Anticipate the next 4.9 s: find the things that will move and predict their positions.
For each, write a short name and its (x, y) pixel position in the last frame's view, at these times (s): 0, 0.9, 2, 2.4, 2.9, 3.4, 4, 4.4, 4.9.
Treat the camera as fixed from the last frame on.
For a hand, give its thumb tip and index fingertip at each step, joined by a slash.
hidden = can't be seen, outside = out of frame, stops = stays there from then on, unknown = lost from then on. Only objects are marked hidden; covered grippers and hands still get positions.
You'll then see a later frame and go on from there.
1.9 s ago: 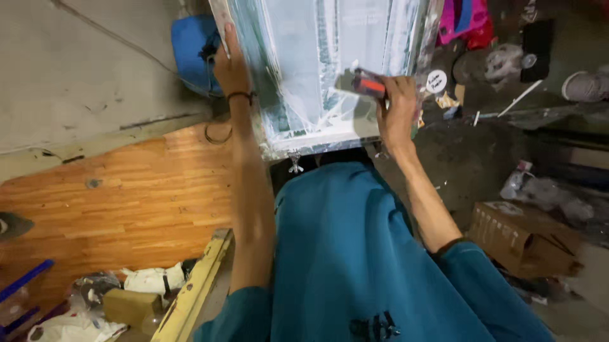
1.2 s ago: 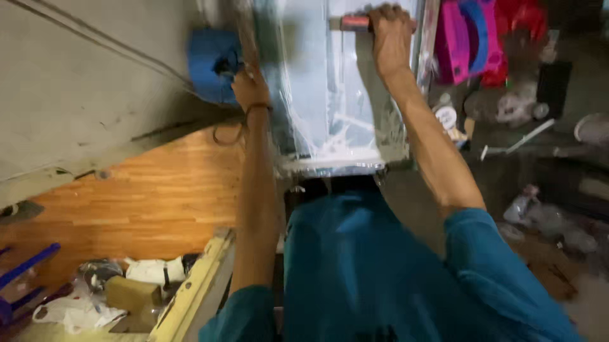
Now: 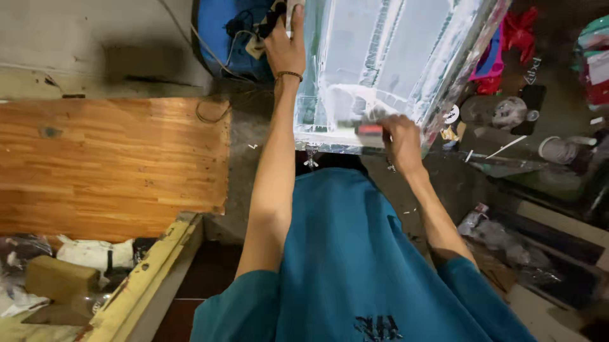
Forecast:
screen printing frame with white ink: (385, 40) (388, 28) (384, 26) (374, 38) (394, 30) (391, 45) (389, 52) (385, 64) (387, 65)
squeegee with red-striped handle: (383, 131) (356, 73) outside (342, 63) (404, 123) (358, 108) (354, 129) (348, 139) (359, 138)
left hand: (300, 14)/(298, 8) (297, 13)/(299, 15) (299, 4)/(300, 32) outside/(293, 27) (295, 13)/(294, 35) (291, 22)/(292, 23) (297, 20)/(300, 22) (299, 20)/(300, 22) (298, 28)/(298, 18)
right hand: (388, 137)/(378, 133) (361, 79)/(352, 73) outside (342, 66)/(339, 67) (395, 138)/(403, 120) (364, 118)/(361, 103) (351, 138)/(344, 124) (354, 143)/(343, 137) (357, 146)/(353, 132)

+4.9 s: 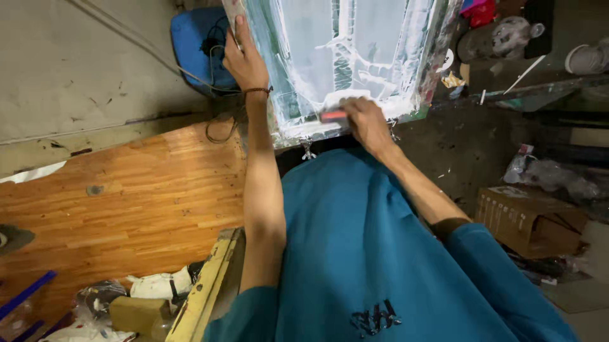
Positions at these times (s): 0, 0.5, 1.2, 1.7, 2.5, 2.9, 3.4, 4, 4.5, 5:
screen printing frame with white ink: (343, 30) (343, 31) (347, 28) (346, 21) outside outside outside outside outside outside
squeegee with red-striped handle: (346, 113) (373, 98) (395, 110) (398, 95) (377, 80) (345, 60) (349, 63) (367, 92) (370, 73) outside
left hand: (239, 25)/(242, 16) (237, 27)/(242, 20) (239, 27)/(243, 18) (236, 27)/(237, 13) (233, 17)/(240, 17) (235, 18)/(239, 19) (233, 17)/(234, 19) (233, 16)/(233, 21) (235, 18)/(242, 27) (238, 12)/(241, 21)
right hand: (347, 122)/(338, 109) (386, 106)/(369, 94) (405, 115)/(387, 106) (391, 110)/(400, 107) (369, 98)/(382, 87) (350, 67)/(346, 55) (354, 67)/(348, 59) (370, 107)/(365, 93) (376, 81)/(369, 74) outside

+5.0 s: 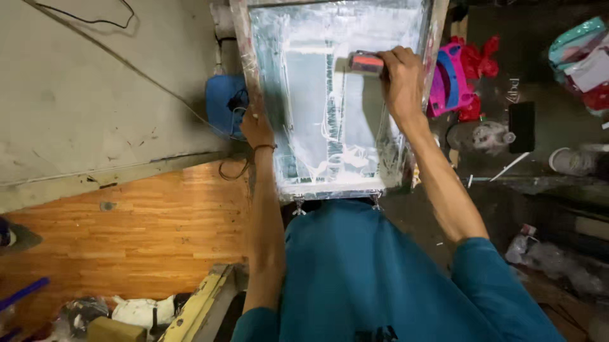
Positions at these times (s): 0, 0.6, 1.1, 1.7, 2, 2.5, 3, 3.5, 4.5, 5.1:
screen printing frame with white ink: (339, 93) (334, 103) (342, 101) (350, 102) (346, 99) (348, 99) (348, 96) (333, 98) (341, 113) (341, 118)
squeegee with red-striped handle: (379, 64) (361, 118) (358, 148) (362, 185) (330, 175) (317, 152) (306, 70) (306, 87) (366, 187) (354, 186)
left hand: (258, 101)/(261, 103) (265, 94)/(266, 103) (256, 109)/(257, 106) (254, 119)/(258, 116) (254, 116)/(257, 112) (253, 117)/(256, 111) (255, 112)/(260, 108) (264, 91)/(272, 108) (255, 104)/(266, 106) (255, 105)/(261, 96)
right hand: (384, 70)/(376, 61) (365, 116)/(361, 116) (356, 162)/(353, 149) (366, 187)/(361, 186) (331, 177)/(332, 177) (325, 161)/(321, 158) (321, 83)/(299, 66) (308, 89)/(307, 89) (369, 196)/(362, 187) (359, 199)/(351, 186)

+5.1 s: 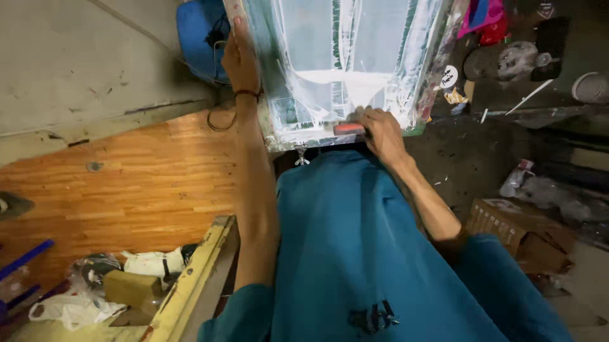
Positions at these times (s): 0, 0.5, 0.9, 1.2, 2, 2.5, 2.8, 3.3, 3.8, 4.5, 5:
screen printing frame with white ink: (347, 40) (344, 32) (345, 33) (345, 33) (344, 25) (344, 17) (343, 15) (342, 18) (338, 14) (338, 9) (347, 16)
squeegee with red-striped handle: (360, 127) (334, 128) (365, 99) (369, 105) (355, 93) (311, 86) (355, 116) (357, 119) (381, 113) (387, 82) (374, 60)
left hand: (237, 25)/(243, 13) (237, 24)/(250, 24) (235, 29)/(247, 22) (235, 30)/(243, 16) (237, 27)/(246, 29) (236, 22)/(247, 28) (238, 23)/(249, 31) (236, 23)/(245, 29) (229, 25)/(242, 36) (228, 23)/(232, 27) (230, 24)/(237, 21)
right hand: (365, 141)/(357, 127) (347, 135)/(327, 128) (364, 109)/(359, 95) (380, 117)/(365, 106) (356, 93)/(353, 94) (314, 87)/(309, 87) (355, 116)/(350, 116) (359, 125)/(354, 120) (382, 126)/(377, 112) (387, 95)/(382, 82) (376, 65)/(372, 67)

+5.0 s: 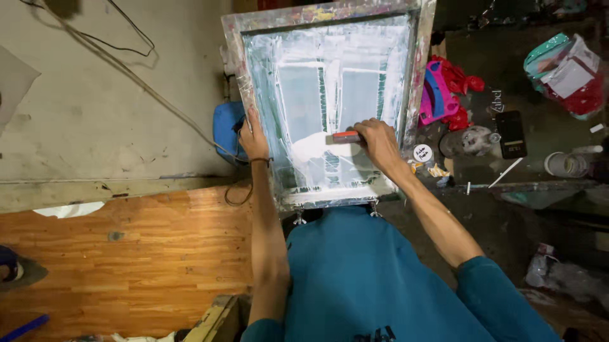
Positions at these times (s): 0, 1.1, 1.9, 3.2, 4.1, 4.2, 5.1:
screen printing frame with white ink: (333, 106) (328, 111) (340, 105) (324, 107) (323, 101) (317, 99) (263, 134)
squeegee with red-striped handle: (356, 136) (352, 105) (310, 144) (312, 142) (371, 163) (372, 170) (366, 183)
left hand: (250, 110)/(256, 110) (262, 110)/(268, 122) (251, 125)/(257, 127) (256, 98)/(263, 114) (245, 110)/(248, 115) (237, 104)/(241, 113) (204, 104)/(171, 106)
right hand: (358, 140)/(355, 141) (353, 106)/(347, 102) (317, 151)/(308, 146) (315, 149)/(308, 140) (362, 172)/(371, 162) (364, 177)/(372, 174) (362, 186)/(362, 190)

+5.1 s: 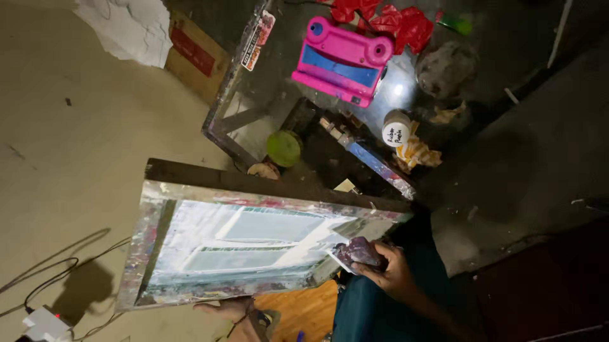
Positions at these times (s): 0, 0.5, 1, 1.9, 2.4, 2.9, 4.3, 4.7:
screen printing frame with white ink: (262, 242) (258, 235) (254, 216) (266, 216) (262, 223) (263, 222) (258, 212) (274, 188)
squeegee with red-striped handle: (360, 255) (363, 264) (376, 252) (368, 233) (344, 253) (327, 256) (228, 201) (280, 181)
left hand: (198, 313)/(192, 310) (207, 326)/(208, 297) (201, 291)/(212, 265) (219, 277)/(231, 252) (217, 285)/(224, 256) (217, 280)/(227, 256) (215, 261)/(241, 247) (227, 230)/(251, 219)
right hand: (355, 271)/(362, 265) (361, 280)/(361, 265) (371, 260)/(372, 251) (367, 241)/(374, 238) (354, 259)/(335, 252) (340, 258)/(320, 260) (228, 207)/(224, 200) (280, 180)/(272, 178)

